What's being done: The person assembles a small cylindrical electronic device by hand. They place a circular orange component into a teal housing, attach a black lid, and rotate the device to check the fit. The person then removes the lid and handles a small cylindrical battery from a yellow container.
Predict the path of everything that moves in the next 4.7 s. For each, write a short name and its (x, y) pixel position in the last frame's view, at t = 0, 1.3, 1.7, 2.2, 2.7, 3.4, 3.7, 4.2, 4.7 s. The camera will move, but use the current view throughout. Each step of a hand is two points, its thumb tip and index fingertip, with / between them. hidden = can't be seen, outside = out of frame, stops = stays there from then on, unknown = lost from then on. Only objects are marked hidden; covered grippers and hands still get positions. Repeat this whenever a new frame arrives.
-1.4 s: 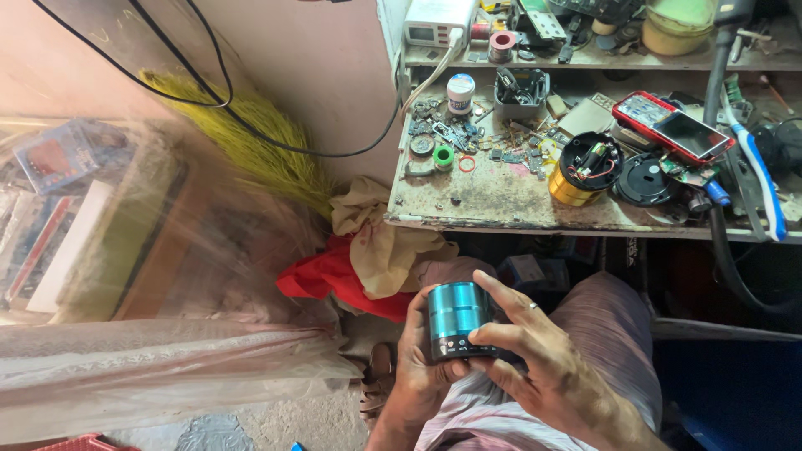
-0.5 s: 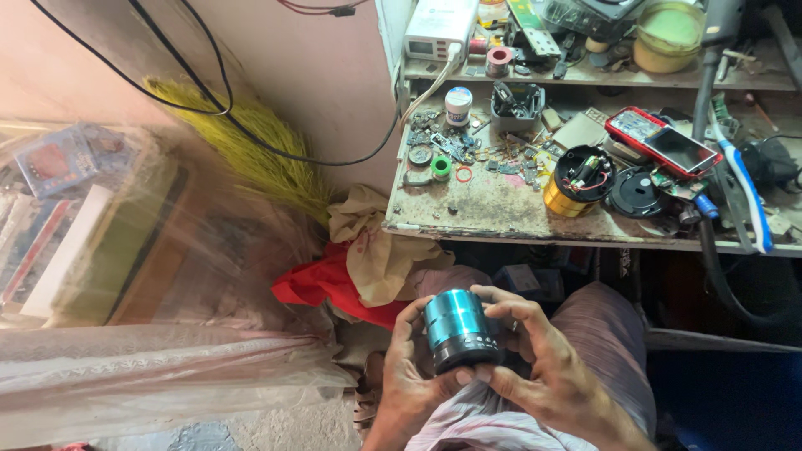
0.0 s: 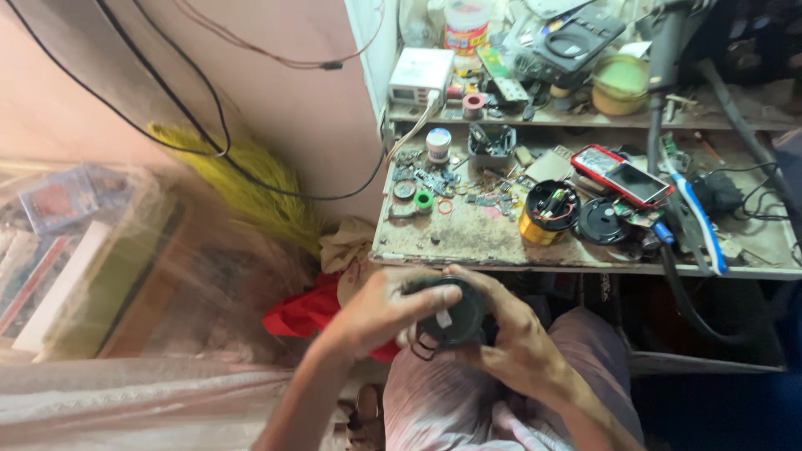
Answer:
teal cylindrical speaker housing: (451, 316) (485, 207) (480, 205) (474, 208) (471, 207) (470, 206) (470, 205) (472, 207) (483, 213)
round black lid: (447, 309) (468, 192) (469, 187) (466, 186) (463, 185) (464, 185) (464, 184) (461, 187) (464, 193)
left hand: (448, 295)/(451, 290) (484, 219)/(479, 163) (480, 205)/(478, 163) (480, 207)/(475, 166) (478, 203)/(471, 163) (475, 206)/(470, 164) (474, 207)/(470, 164) (474, 208)/(466, 168) (476, 213)/(473, 171)
right hand: (448, 352)/(457, 268) (487, 244)/(512, 197) (506, 217)/(503, 192) (501, 211)/(497, 193) (504, 210)/(496, 192) (495, 211)/(501, 195) (496, 213)/(502, 191) (457, 232)/(499, 190) (464, 237)/(501, 202)

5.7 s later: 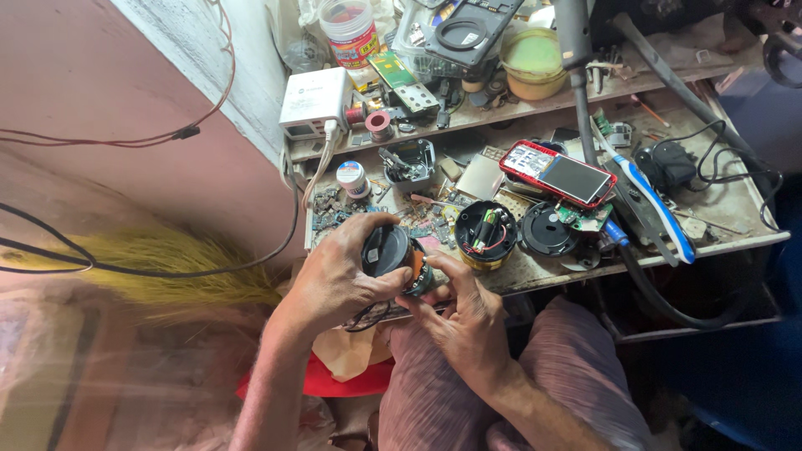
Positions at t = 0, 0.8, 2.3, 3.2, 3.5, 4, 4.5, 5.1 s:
right hand: (405, 302)/(431, 258) (403, 299)/(428, 256) (390, 299)/(430, 241) (388, 300)/(415, 252) (390, 302)/(422, 248) (406, 294)/(421, 253) (410, 289)/(419, 255) (484, 249)/(489, 235)

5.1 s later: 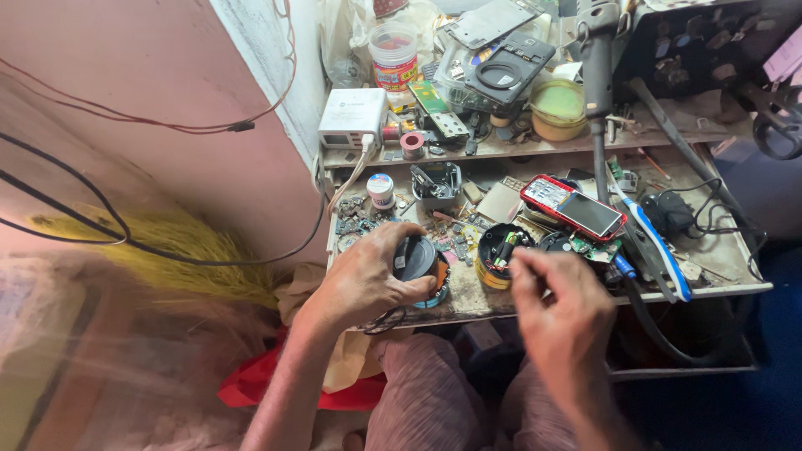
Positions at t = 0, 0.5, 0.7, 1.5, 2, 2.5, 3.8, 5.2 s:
right hand: (514, 267)/(519, 255) (493, 249)/(500, 244) (492, 252)/(500, 246) (497, 258)/(496, 241) (496, 253)/(500, 239) (498, 258)/(505, 247) (508, 263)/(500, 246) (498, 252)/(506, 246)

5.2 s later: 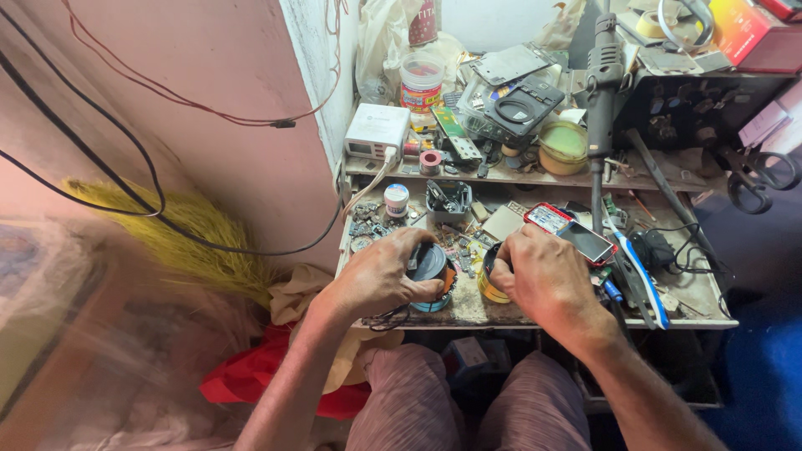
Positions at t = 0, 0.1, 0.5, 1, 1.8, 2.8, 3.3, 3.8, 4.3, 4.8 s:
right hand: (498, 265)/(506, 261) (499, 266)/(506, 260) (508, 271)/(508, 261) (498, 264)/(504, 263) (506, 266)/(506, 255) (511, 271)/(512, 265) (515, 265)/(514, 247) (497, 262)/(507, 257) (510, 247)/(518, 246) (545, 257)/(535, 251)

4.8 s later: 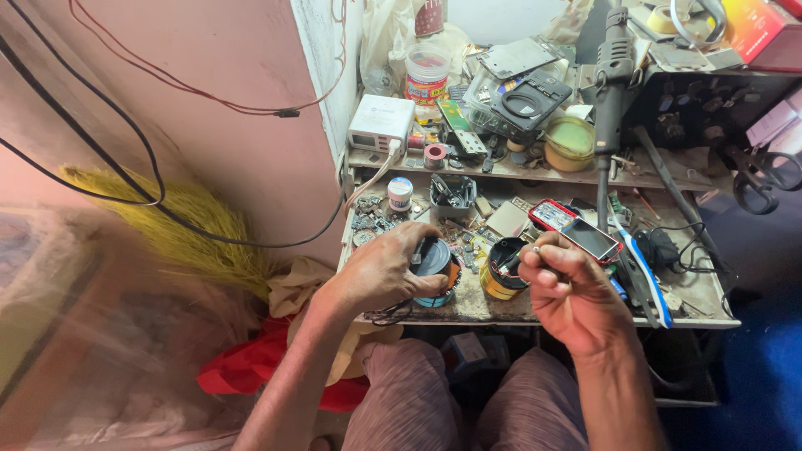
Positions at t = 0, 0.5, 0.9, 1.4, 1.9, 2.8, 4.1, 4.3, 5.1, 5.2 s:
small silver metal part: (536, 249) hidden hidden hidden hidden hidden (499, 283) (486, 298) (462, 274) (462, 273)
right hand: (551, 252)/(541, 246) (531, 281)/(525, 269) (578, 312)/(573, 301) (486, 312)/(485, 298) (479, 313)/(479, 297) (530, 260)/(542, 256) (509, 286)/(498, 266) (495, 297)/(485, 281) (447, 299)/(464, 274) (447, 300)/(464, 276)

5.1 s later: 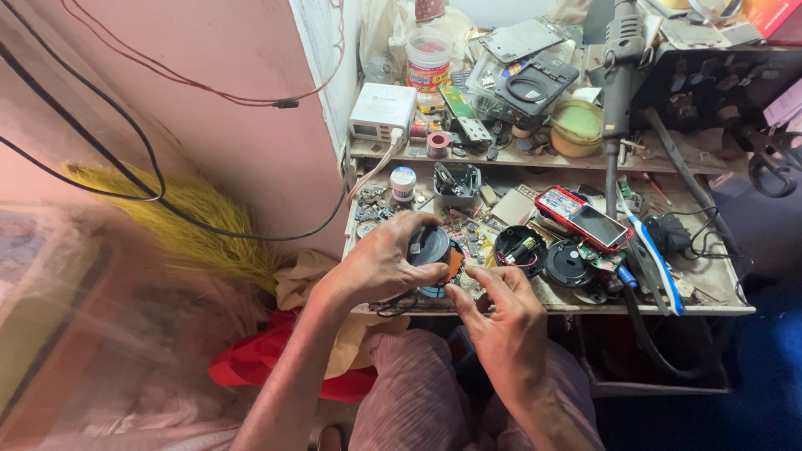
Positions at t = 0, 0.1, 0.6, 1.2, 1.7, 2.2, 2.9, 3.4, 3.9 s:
round black lid: (426, 246) (425, 245) (378, 228) (369, 270) (374, 279) hidden hidden hidden hidden
small silver metal part: (467, 264) (467, 264) (488, 262) (513, 260) (507, 265) hidden hidden (467, 261) (465, 255)
left hand: (442, 273)/(438, 221) (442, 273)/(438, 221) (402, 251)/(391, 198) (380, 305)/(377, 239) (387, 313)/(373, 236) (425, 288)/(431, 246) (443, 265)/(440, 246) stops
right hand: (452, 290)/(469, 265) (452, 291)/(469, 267) (486, 287)/(491, 268) (525, 283)/(520, 259) (514, 286)/(508, 265) (452, 294)/(474, 259) (450, 286)/(466, 254) (470, 280)/(461, 265) (480, 280)/(462, 266)

